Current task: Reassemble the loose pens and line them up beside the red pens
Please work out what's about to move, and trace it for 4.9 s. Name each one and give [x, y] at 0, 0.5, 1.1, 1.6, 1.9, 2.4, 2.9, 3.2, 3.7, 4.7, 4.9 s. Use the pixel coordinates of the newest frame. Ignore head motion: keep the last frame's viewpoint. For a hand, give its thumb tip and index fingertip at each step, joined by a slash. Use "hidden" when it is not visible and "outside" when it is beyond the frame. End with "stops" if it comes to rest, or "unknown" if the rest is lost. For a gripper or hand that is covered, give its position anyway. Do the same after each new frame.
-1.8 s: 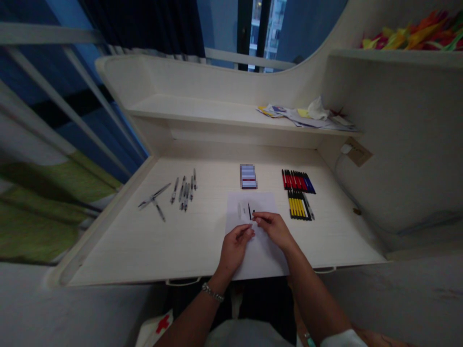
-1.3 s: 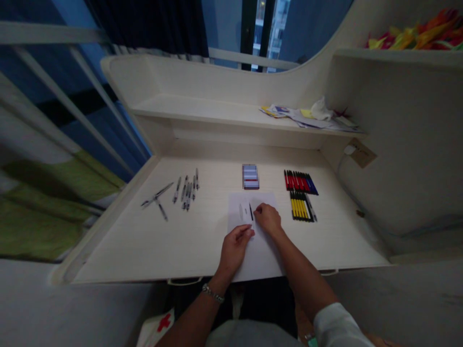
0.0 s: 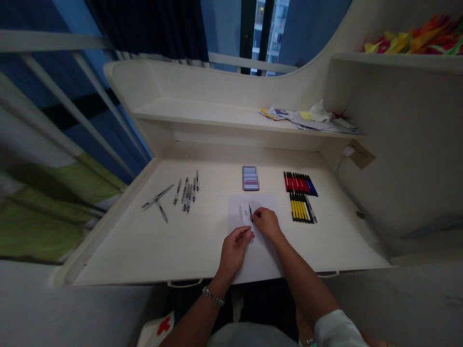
black ink refill: [251, 213] [253, 208] [260, 205] [253, 218] [253, 221] stops
clear pen grip section: [241, 212] [241, 212] [241, 212] [241, 212] [241, 212] [241, 212] [241, 212] [241, 212] [241, 212] [252, 204] [261, 199]
right hand: [254, 215]/[253, 215] [256, 212]/[254, 212] [259, 211]/[257, 210] [254, 224]/[252, 222] [254, 223]/[253, 223] [247, 212]/[248, 211] [258, 207]/[256, 203] [258, 207]/[256, 203] [256, 210]/[254, 207] [249, 202]/[250, 203] [260, 198]/[261, 196]

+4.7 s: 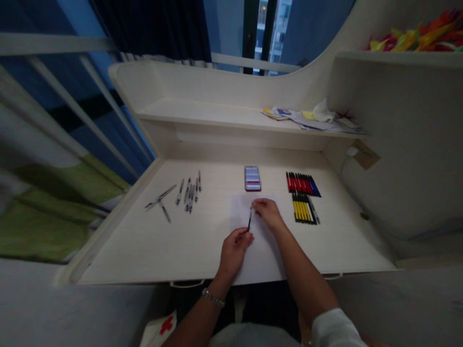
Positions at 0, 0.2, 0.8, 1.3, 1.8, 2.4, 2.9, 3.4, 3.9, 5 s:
clear retractable pen: [248, 230] [251, 231] [253, 231] [253, 232] [256, 238] [254, 235] [254, 235] [255, 236] [254, 234] [258, 224]
clear pen grip section: [254, 205] [264, 200] [261, 202] [257, 216] hidden hidden hidden hidden hidden hidden
left hand: [251, 234]/[249, 230] [254, 235]/[252, 230] [255, 236]/[254, 231] [255, 235]/[254, 230] [258, 236]/[260, 236] [259, 237]/[257, 233] [260, 237]/[258, 234] [260, 237]/[258, 235] [259, 237]/[258, 235] [262, 231]/[262, 226]
right hand: [252, 203]/[252, 204] [262, 199]/[263, 196] [262, 200]/[263, 197] [256, 216]/[257, 211] [257, 220]/[257, 214] [258, 212]/[254, 216] [258, 215]/[256, 217] [259, 215]/[255, 216] [259, 215]/[254, 217] [277, 220]/[272, 220]

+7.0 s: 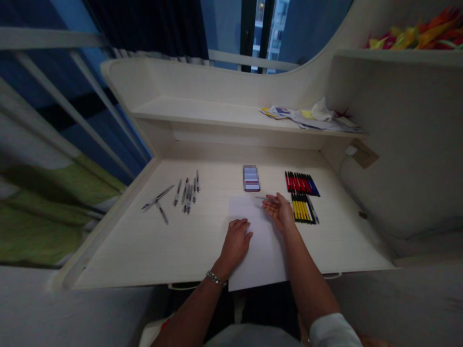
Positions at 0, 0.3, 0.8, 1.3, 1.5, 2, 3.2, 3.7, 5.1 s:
clear retractable pen: [268, 200] [270, 201] [268, 203] [268, 202] [269, 202] [286, 203] [263, 228] [317, 213] [314, 209]
left hand: [250, 233]/[253, 224] [250, 233]/[252, 224] [251, 233]/[252, 223] [251, 233]/[252, 223] [250, 233]/[252, 223] [250, 234]/[252, 224] [256, 223]/[256, 224] [265, 234]/[264, 227] [258, 238]/[259, 233]
right hand: [277, 194]/[270, 198] [262, 198]/[261, 200] [259, 202]/[256, 204] [258, 201]/[256, 203] [259, 201]/[258, 203] [280, 197]/[281, 194] [276, 233]/[274, 229] [321, 223]/[320, 220] [320, 214]/[320, 213]

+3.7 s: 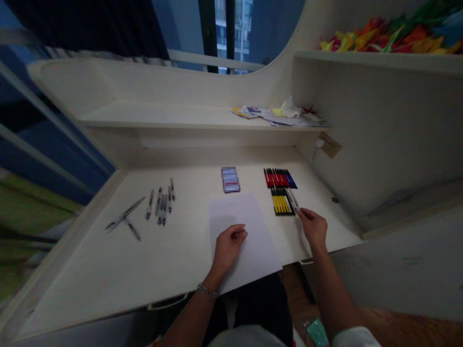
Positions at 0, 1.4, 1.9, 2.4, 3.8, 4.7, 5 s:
clear retractable pen: [132, 228] [132, 228] [132, 228] [124, 229] [235, 238] stops
left hand: [247, 233]/[246, 226] [241, 238]/[242, 233] [226, 236]/[227, 230] [137, 229]/[134, 231] [228, 231]/[236, 228] [224, 238]/[228, 238] [224, 238]/[228, 238]
right hand: [299, 213]/[299, 211] [298, 205]/[299, 204] [253, 225]/[250, 220] [249, 229]/[247, 223] [248, 227]/[245, 222] [248, 226]/[245, 223] [230, 222]/[236, 220]

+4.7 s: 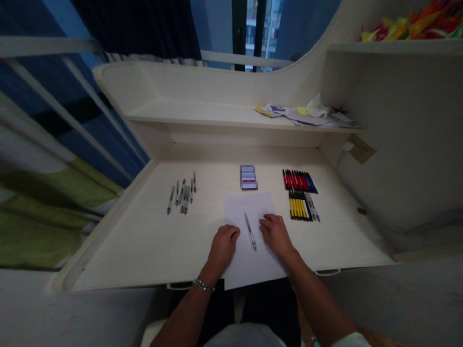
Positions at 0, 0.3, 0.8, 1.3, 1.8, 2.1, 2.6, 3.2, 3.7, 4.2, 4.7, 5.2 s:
clear retractable pen: [250, 232] [251, 235] [250, 230] [252, 229] [252, 236] [250, 237] [250, 240] [251, 242] [249, 249] [240, 254] stops
clear pen grip section: hidden hidden hidden hidden hidden hidden hidden hidden [254, 212] [244, 214] [242, 219] [242, 219]
black ink refill: hidden hidden hidden hidden hidden hidden hidden hidden [252, 229] [241, 230] stops
left hand: [238, 234]/[242, 234] [238, 234]/[242, 234] [253, 230]/[255, 235] [255, 232]/[254, 241] [257, 233]/[258, 238] [255, 234]/[256, 230] [256, 235]/[257, 232] [257, 238]/[258, 229] [256, 240]/[256, 230] [246, 244]/[245, 233] stops
right hand: [262, 226]/[259, 222] [245, 219]/[251, 218] [252, 212]/[248, 214] [255, 208]/[250, 215] [254, 211]/[249, 212] [252, 212]/[249, 214] [251, 213]/[250, 215] [251, 214]/[251, 214] [257, 201]/[255, 201] [243, 213]/[245, 211] [252, 208]/[250, 208] [251, 216]/[249, 217]

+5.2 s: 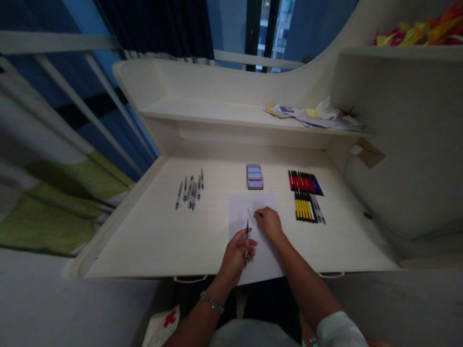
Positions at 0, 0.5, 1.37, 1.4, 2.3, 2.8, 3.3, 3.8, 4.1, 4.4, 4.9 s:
clear retractable pen: [246, 252] [254, 249] [257, 247] [257, 248] [261, 247] [260, 247] [258, 249] [262, 248] [259, 248] [260, 245] [261, 231]
black ink refill: [247, 227] [255, 226] [260, 215] stops
left hand: [252, 240]/[251, 231] [261, 240]/[261, 232] [260, 236]/[259, 237] [260, 236]/[260, 237] [265, 241]/[264, 237] [264, 241]/[264, 235] [263, 240]/[263, 234] [267, 241]/[266, 235] [264, 238]/[263, 238] [264, 235]/[261, 235] [270, 233]/[267, 229]
right hand: [256, 214]/[254, 215] [256, 225]/[254, 228] [262, 214]/[260, 216] [262, 216]/[259, 219] [261, 229]/[260, 226] [264, 219]/[264, 219] [265, 211]/[263, 212] [267, 224]/[265, 224] [269, 214]/[267, 213] [270, 213]/[269, 214] [270, 231]/[268, 227]

